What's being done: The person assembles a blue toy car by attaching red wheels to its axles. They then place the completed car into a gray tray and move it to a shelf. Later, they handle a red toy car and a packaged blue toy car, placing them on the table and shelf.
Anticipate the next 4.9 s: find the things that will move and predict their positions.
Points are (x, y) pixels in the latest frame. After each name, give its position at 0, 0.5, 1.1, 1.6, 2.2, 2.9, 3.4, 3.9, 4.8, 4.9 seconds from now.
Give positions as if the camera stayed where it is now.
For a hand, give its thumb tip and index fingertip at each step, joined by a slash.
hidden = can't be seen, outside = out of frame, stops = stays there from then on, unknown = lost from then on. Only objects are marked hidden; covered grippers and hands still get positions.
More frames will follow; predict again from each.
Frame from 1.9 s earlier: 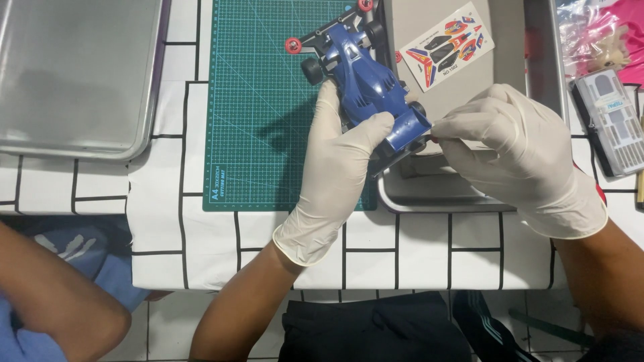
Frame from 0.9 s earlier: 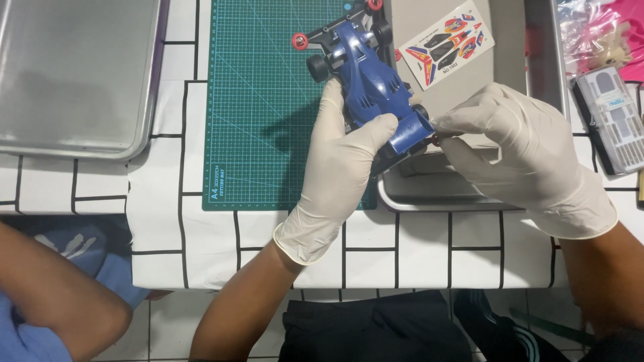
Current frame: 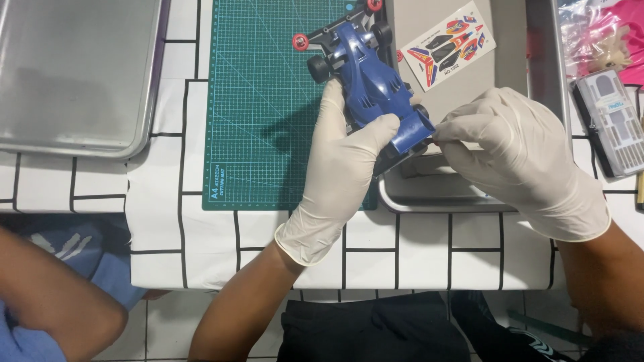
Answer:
blue toy car: (374, 87) (373, 88) (373, 87) (377, 88) (371, 82) (314, 54) (322, 55) (332, 64) (334, 67) (337, 67)
small red roller wheel: (436, 141) (436, 140) (437, 139) (437, 141) (437, 132) (397, 73) (409, 45) (416, 47) stops
left hand: (396, 115)/(377, 67) (393, 115)/(377, 70) (395, 115)/(376, 68) (396, 115)/(368, 69) (392, 110)/(375, 66) (346, 80)/(309, 32) (360, 79)/(329, 45) (375, 87)/(351, 65) (377, 88)/(353, 66) (377, 90)/(355, 71)
right hand: (449, 125)/(445, 126) (443, 123)/(442, 124) (449, 121)/(445, 119) (451, 135)/(451, 140) (460, 119)/(464, 102) (405, 68)/(409, 58) (451, 52)/(455, 51) (406, 116)/(403, 120) (392, 127)/(401, 118) (391, 129)/(404, 122)

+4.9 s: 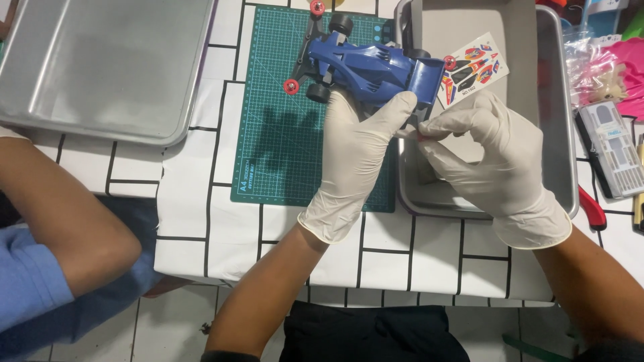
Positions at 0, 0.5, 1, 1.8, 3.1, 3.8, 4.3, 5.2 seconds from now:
tiny metal screw: (464, 132) (464, 132) hidden hidden (443, 142) hidden hidden hidden
left hand: (409, 96)/(388, 79) (404, 94)/(377, 78) (402, 95)/(380, 85) (404, 92)/(384, 83) (419, 100)/(396, 87) (417, 100)/(398, 87) (415, 100)/(398, 90) (413, 100)/(398, 83)
right hand: (418, 132)/(432, 124) (475, 109)/(485, 102) (471, 132)/(467, 124) (466, 130)/(450, 119) (442, 129)/(458, 133) (429, 124)/(441, 131) (427, 125)/(441, 132) (435, 123)/(433, 132)

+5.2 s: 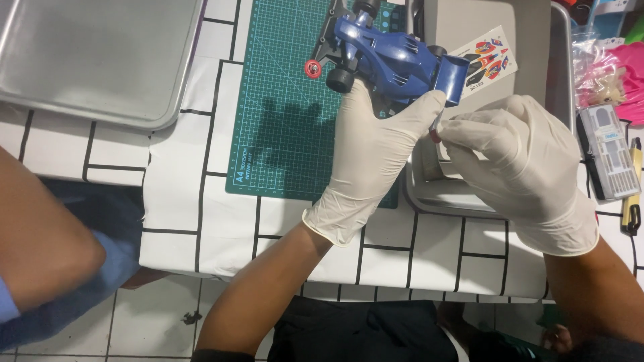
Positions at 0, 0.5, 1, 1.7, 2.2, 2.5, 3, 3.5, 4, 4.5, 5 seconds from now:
left hand: (435, 94)/(417, 75) (437, 95)/(412, 73) (439, 97)/(417, 77) (440, 97)/(420, 70) (443, 98)/(424, 80) (443, 98)/(421, 85) (443, 98)/(421, 83) (445, 101)/(425, 85) (443, 98)/(423, 84) stops
right hand: (450, 119)/(451, 129) (460, 121)/(451, 129) (451, 119)/(452, 132) (452, 118)/(457, 121) (459, 124)/(459, 130) (458, 124)/(455, 131) (469, 121)/(457, 130) (466, 129)/(455, 138) (464, 125)/(455, 126) (449, 123)/(450, 131) (468, 125)/(459, 137)

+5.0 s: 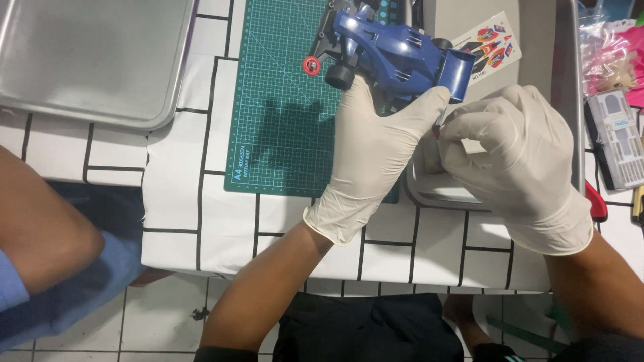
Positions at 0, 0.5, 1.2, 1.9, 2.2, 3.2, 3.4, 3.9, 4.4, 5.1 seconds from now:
blue toy car: (401, 54) (398, 53) (401, 56) (397, 55) (403, 57) (402, 63) (402, 64) (403, 64) (397, 64) (440, 53)
small red roller wheel: hidden hidden hidden hidden hidden hidden hidden hidden (467, 76) (480, 111)
small red roller wheel: (437, 131) (439, 129) (436, 130) (436, 132) (436, 133) (439, 135) (438, 136) hidden hidden (420, 144)
left hand: (440, 91)/(418, 71) (441, 88)/(418, 74) (440, 92)/(417, 74) (440, 89)/(420, 73) (443, 92)/(424, 79) (444, 94)/(424, 76) (446, 96)/(425, 73) (445, 96)/(425, 77) (447, 98)/(423, 69) (493, 69)/(486, 51)
right hand: (469, 116)/(459, 129) (458, 110)/(461, 120) (468, 121)/(457, 133) (449, 124)/(446, 119) (455, 124)/(439, 120) (462, 125)/(456, 121) (454, 131)/(453, 122) (451, 129)/(445, 125) (459, 131)/(444, 127) (550, 42)/(558, 26)

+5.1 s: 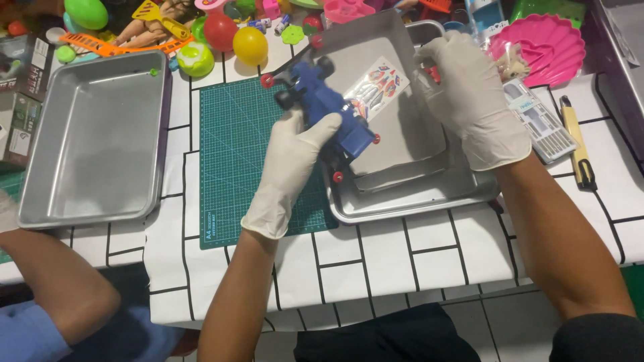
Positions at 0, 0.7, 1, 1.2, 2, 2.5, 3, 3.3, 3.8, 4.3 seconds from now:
blue toy car: (324, 109) (373, 109) (374, 117) (374, 113) (258, 124) (306, 143) (293, 131) (317, 126) (330, 107) (332, 119)
gray cardboard box tray: (380, 99) (380, 99) (378, 93) (377, 84) (257, 101) (309, 121) (295, 102) (318, 96) (339, 71) (341, 85)
printed cardboard box lid: (401, 179) (401, 179) (401, 179) (401, 179) (376, 116) (411, 75) (384, 66) (399, 61) (412, 54) (417, 60)
colorful sticker sheet: (375, 88) (375, 88) (375, 88) (378, 72) (267, 89) (315, 110) (302, 90) (331, 83) (343, 52) (342, 63)
small red roller wheel: (375, 139) (397, 151) (398, 160) (399, 158) (290, 172) (331, 193) (325, 179) (353, 177) (369, 162) (371, 175)
small red roller wheel: (337, 177) (346, 166) (350, 162) (349, 159) (231, 177) (275, 190) (267, 184) (289, 182) (302, 170) (305, 183)
left hand: (336, 117)/(339, 103) (378, 88)/(358, 104) (338, 89)/(309, 81) (325, 85)/(320, 86) (202, 105)/(208, 88) (252, 119)/(252, 93) (229, 115)/(228, 91) (264, 105)/(262, 75) (276, 75)/(261, 59) (261, 101)/(260, 79)
right hand: (419, 70)/(420, 57) (410, 84)/(419, 60) (416, 81)/(415, 64) (430, 66)/(426, 49) (404, 110)/(428, 106) (438, 33)/(442, 37) (416, 76)/(400, 41) (413, 82)/(389, 50) (416, 81)/(385, 46) (414, 86)/(401, 42)

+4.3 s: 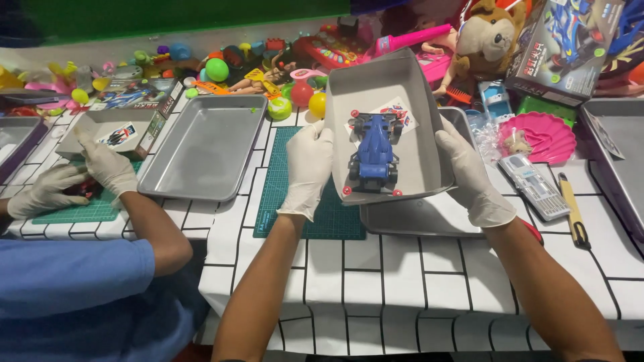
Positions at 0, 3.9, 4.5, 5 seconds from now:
blue toy car: (374, 151) (320, 136) (346, 159) (379, 233)
gray cardboard box tray: (384, 129) (304, 106) (337, 133) (368, 211)
printed cardboard box lid: (439, 126) (294, 126) (316, 146) (440, 241)
colorful sticker sheet: (386, 119) hidden hidden (379, 190)
small red roller wheel: (396, 193) hidden (371, 133) (387, 320)
right hand: (433, 134)/(428, 109) (97, 180)/(97, 169) (90, 189)/(98, 175) (373, 345)/(450, 299)

